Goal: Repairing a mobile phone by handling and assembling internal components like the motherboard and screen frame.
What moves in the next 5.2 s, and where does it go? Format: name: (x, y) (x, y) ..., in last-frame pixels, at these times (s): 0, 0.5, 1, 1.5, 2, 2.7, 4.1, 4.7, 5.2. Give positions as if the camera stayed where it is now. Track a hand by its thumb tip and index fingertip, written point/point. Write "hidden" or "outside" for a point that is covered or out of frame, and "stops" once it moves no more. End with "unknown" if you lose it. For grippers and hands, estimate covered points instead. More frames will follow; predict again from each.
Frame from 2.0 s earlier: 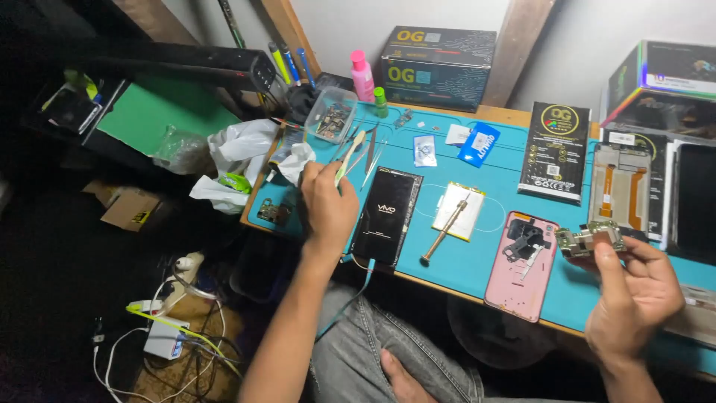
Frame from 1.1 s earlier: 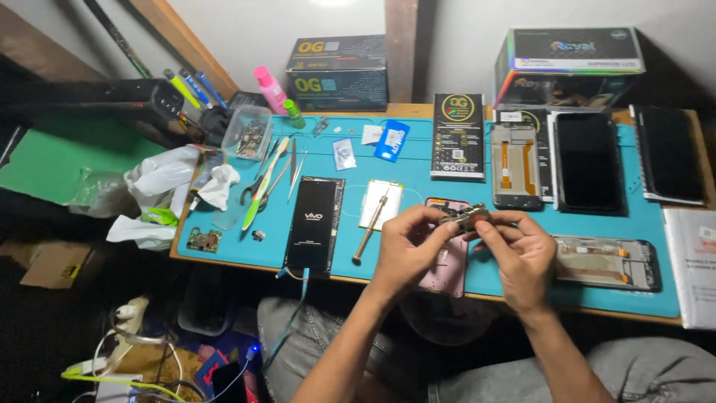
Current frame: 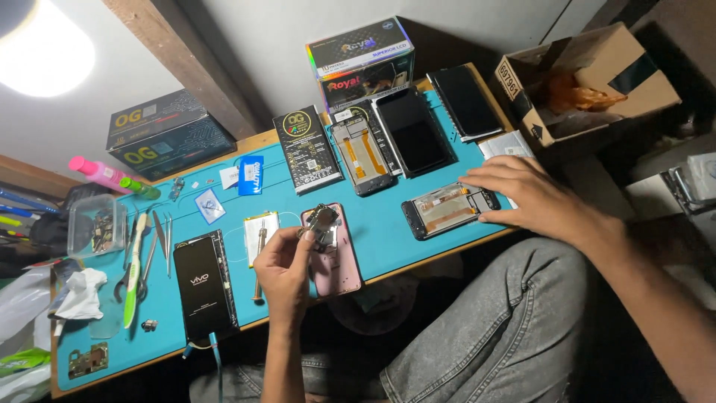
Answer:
phone motherboard: (321, 225) (318, 225) (362, 230) (383, 220) (324, 178) (305, 170) stops
phone screen frame with orange flex cables: (450, 209) (438, 199) (436, 199) (434, 199) (440, 193) (430, 197) (426, 188) (439, 183) (465, 171)
translucent protective film: hidden hidden hidden hidden hidden (430, 205) (439, 189) (454, 211) (485, 265)
left hand: (311, 236)/(312, 232) (308, 231)/(308, 231) (358, 232)/(347, 235) (369, 214)/(369, 216) (326, 178)/(321, 176) (420, 191)/(404, 185) (447, 206)/(446, 201) (458, 229)/(468, 228) (451, 293)/(457, 276)
right hand: (487, 222)/(462, 180) (451, 224)/(456, 145) (462, 154)/(418, 154) (473, 151)/(417, 150) (484, 145)/(425, 154) (464, 162)/(415, 150) (449, 143)/(420, 167) (472, 146)/(420, 148) (503, 139)/(449, 127)

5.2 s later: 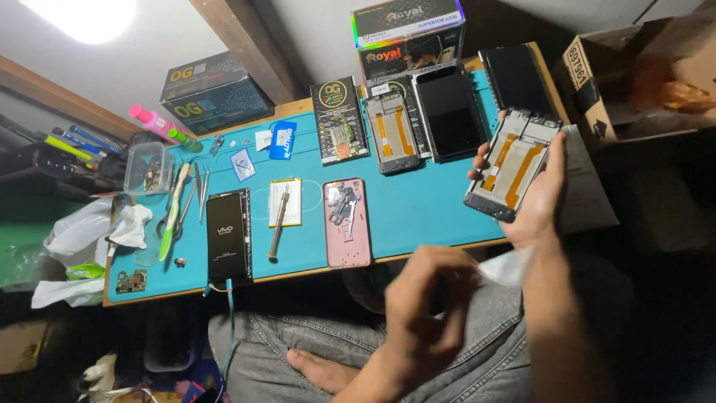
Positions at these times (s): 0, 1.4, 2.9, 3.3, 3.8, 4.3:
phone screen frame with orange flex cables: (512, 165) (479, 178) (410, 214) (413, 218) (465, 205) (442, 206)
left hand: (464, 288)/(472, 273) (330, 380)/(375, 384) (370, 217)/(361, 207) (395, 206)/(371, 192) (342, 202)/(333, 196) (333, 196)/(335, 200)
right hand: (562, 133)/(503, 113) (517, 158)/(469, 132) (417, 229)/(398, 181) (415, 224)/(408, 185) (493, 183)/(413, 172) (449, 195)/(437, 173)

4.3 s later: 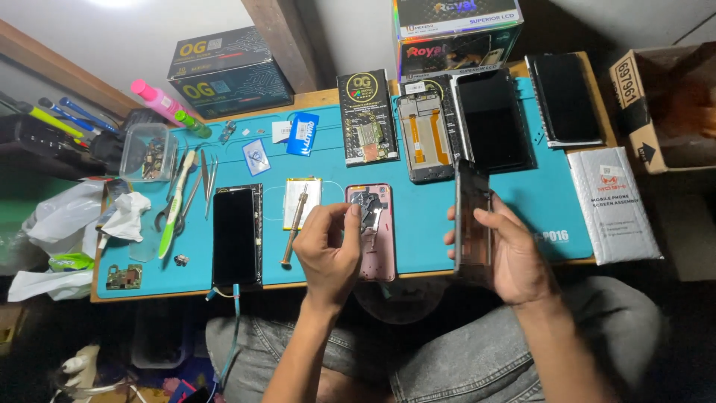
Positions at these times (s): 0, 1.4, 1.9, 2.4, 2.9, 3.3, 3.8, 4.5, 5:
phone motherboard: (370, 140) (443, 238) (444, 228) (447, 242) (440, 240) (435, 238) (334, 230) (275, 222) (284, 224)
phone screen frame with orange flex cables: (472, 222) (451, 214) (463, 211) (468, 213) (467, 209) (464, 208) (394, 128) (350, 121) (350, 121)
crumpled white tissue: (125, 215) (125, 215) (125, 215) (125, 215) (125, 215) (125, 215) (125, 215) (125, 215) (126, 200)
left hand: (356, 206)/(358, 210) (429, 241)/(442, 232) (443, 235)/(443, 227) (422, 252)/(445, 255) (422, 262)/(429, 248) (423, 260)/(428, 260) (323, 258)/(333, 253) (262, 243)/(266, 244) (127, 202)/(114, 205)
right hand: (483, 212)/(467, 183) (461, 228)/(455, 221) (461, 226)/(458, 218) (458, 235)/(463, 232) (464, 235)/(470, 245) (464, 233)/(454, 221) (397, 136)/(408, 81) (272, 203)/(275, 199) (272, 230)/(278, 203)

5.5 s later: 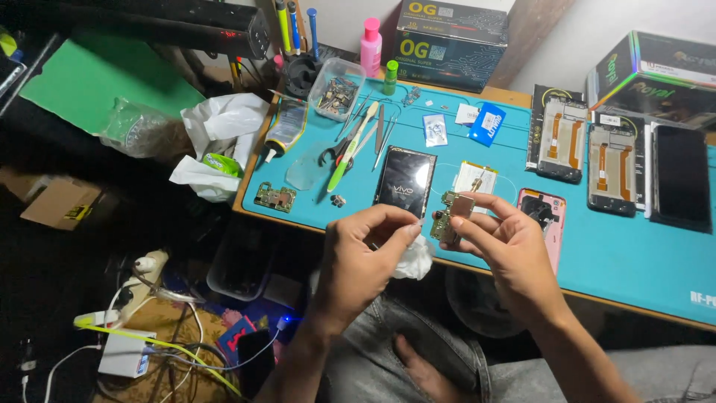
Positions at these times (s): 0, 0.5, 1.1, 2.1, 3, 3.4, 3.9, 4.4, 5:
phone motherboard: (452, 219) (464, 223) (463, 234) (463, 229) (453, 233) (451, 233) (464, 231) (475, 228) (487, 241)
crumpled white tissue: (413, 259) (431, 260) (436, 273) (435, 275) (431, 241) (431, 265) (401, 249) (296, 142) (299, 139)
left hand: (413, 231)/(418, 226) (440, 233)/(436, 232) (443, 233)/(438, 232) (441, 240)/(438, 237) (435, 230)/(442, 238) (436, 234)/(433, 235) (410, 206)/(406, 201) (316, 136)/(304, 115) (469, 240)/(476, 237)
right hand: (453, 222)/(456, 194) (456, 240)/(458, 209) (463, 240)/(457, 224) (461, 242)/(461, 213) (454, 238)/(446, 222) (457, 240)/(447, 224) (461, 236)/(462, 206) (484, 230)/(481, 209) (517, 224)/(503, 203)

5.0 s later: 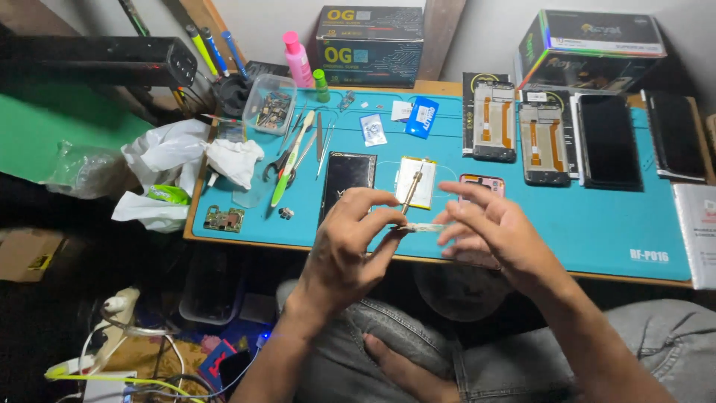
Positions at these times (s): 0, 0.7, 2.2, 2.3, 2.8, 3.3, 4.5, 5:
phone motherboard: (420, 227) (385, 240) (536, 173) (555, 170) (571, 170) (567, 176) (552, 168) (532, 143)
phone screen frame with orange flex cables: (494, 121) (492, 113) (552, 214) (555, 217) (570, 217) (559, 220) (553, 221) (549, 222)
left hand: (404, 229)/(408, 225) (374, 253)/(376, 241) (519, 188)/(521, 176) (542, 181)/(543, 168) (544, 181)/(558, 168) (543, 187)/(553, 174) (531, 177)/(541, 165) (515, 155)/(536, 148)
right hand: (454, 206)/(443, 187) (470, 132)/(517, 122) (567, 214)/(550, 176) (563, 213)/(555, 176) (564, 211)/(559, 168) (563, 224)/(567, 158) (550, 222)/(557, 184) (546, 227)/(555, 191)

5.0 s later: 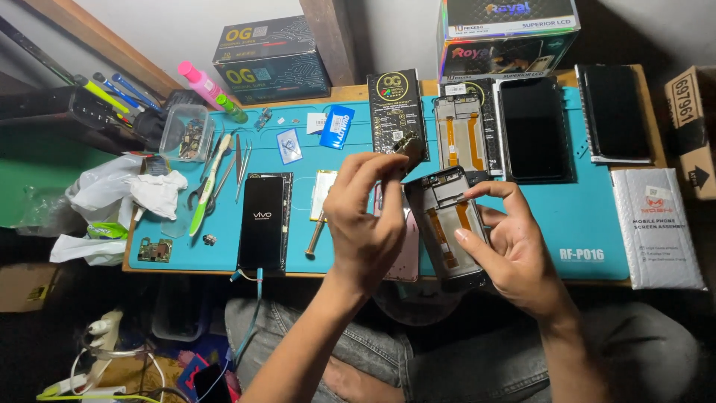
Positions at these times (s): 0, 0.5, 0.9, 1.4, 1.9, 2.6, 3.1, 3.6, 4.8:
phone motherboard: (407, 153) (410, 155) (405, 155) (396, 163) (421, 198) (439, 178) (444, 183) stops
phone screen frame with orange flex cables: (450, 229) (449, 231) (447, 231) (478, 207) (491, 195) (459, 230) (457, 233) (455, 232) (453, 226)
left hand: (393, 168)/(410, 158) (425, 175)/(414, 152) (426, 176)/(409, 153) (391, 175)/(387, 163) (407, 224)/(409, 219) (420, 185)/(416, 170) (432, 192)/(427, 178) (428, 191)/(419, 177) (422, 196)/(420, 168)
right hand: (457, 232)/(464, 192) (454, 236)/(460, 197) (453, 239)/(460, 200) (482, 207)/(505, 170) (499, 207)/(523, 166) (460, 222)/(476, 177) (454, 227)/(467, 176) (454, 227)/(464, 174) (461, 236)/(475, 178)

